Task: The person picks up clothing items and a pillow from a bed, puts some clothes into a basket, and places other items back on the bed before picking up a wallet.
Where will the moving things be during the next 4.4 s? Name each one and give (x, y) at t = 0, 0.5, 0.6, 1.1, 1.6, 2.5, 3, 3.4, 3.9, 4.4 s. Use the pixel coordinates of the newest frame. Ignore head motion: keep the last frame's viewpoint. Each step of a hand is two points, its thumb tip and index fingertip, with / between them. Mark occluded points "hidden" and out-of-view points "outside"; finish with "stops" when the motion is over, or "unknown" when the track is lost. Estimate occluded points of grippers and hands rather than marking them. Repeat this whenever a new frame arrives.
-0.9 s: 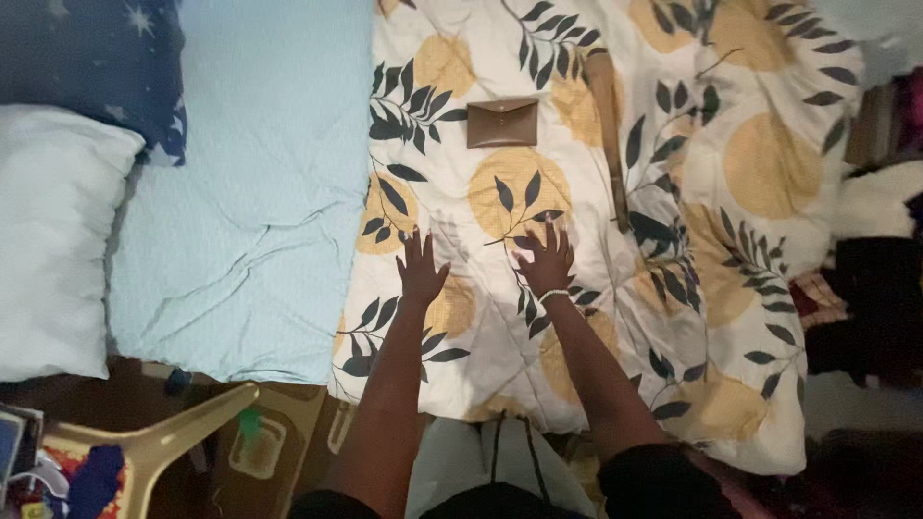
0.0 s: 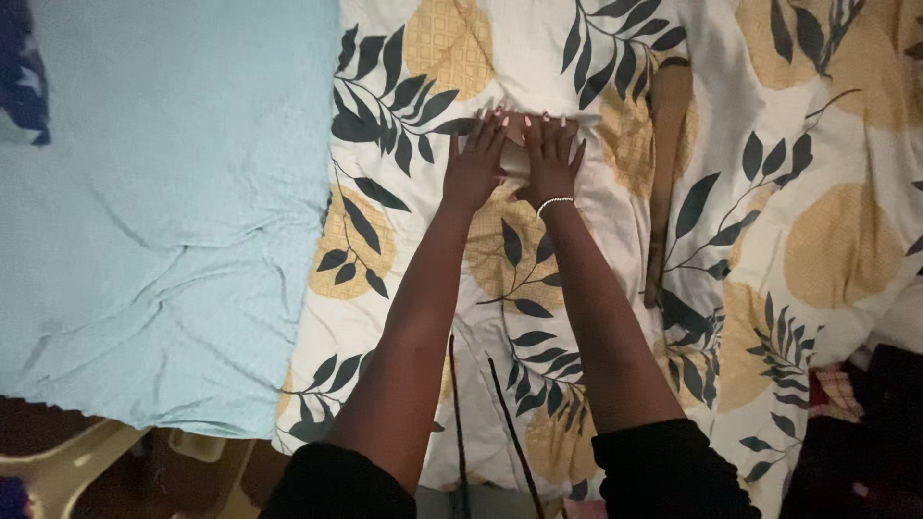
brown leather wallet: (525, 146) (525, 146) (525, 146) (530, 137) (521, 134) (494, 234) (492, 239) (466, 269) (467, 285) (348, 341)
left hand: (503, 176)/(503, 120) (514, 176)/(511, 122) (518, 173)/(510, 120) (510, 165)/(496, 119) (492, 161)/(466, 138) (478, 241)/(493, 223) (489, 277)/(503, 253) (445, 323)/(479, 285) (408, 311)/(448, 276) (283, 391)/(299, 346)
right hand: (512, 200)/(530, 121) (504, 181)/(526, 123) (506, 178)/(527, 121) (506, 168)/(528, 118) (528, 150)/(543, 114) (531, 261)/(532, 231) (532, 298)/(527, 264) (492, 375)/(490, 333) (499, 376)/(527, 314) (330, 441)/(352, 358)

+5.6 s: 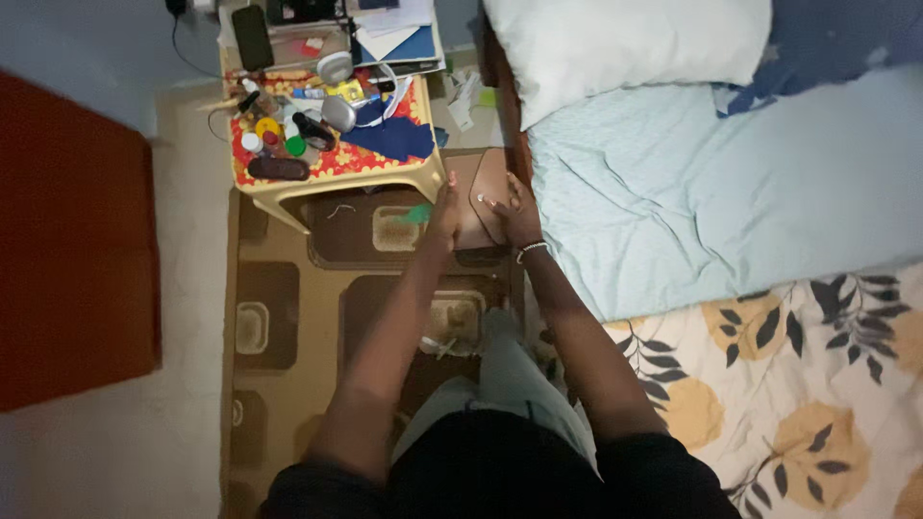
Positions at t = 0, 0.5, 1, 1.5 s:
brown leather wallet: (477, 198) (422, 172) (345, 98) (327, 76)
left hand: (453, 181)/(452, 175) (407, 192)/(407, 189) (344, 118)/(344, 115) (321, 89)/(321, 87)
right hand: (488, 202)/(505, 173) (435, 174)/(445, 160) (444, 158)/(451, 154) (479, 169)/(475, 163)

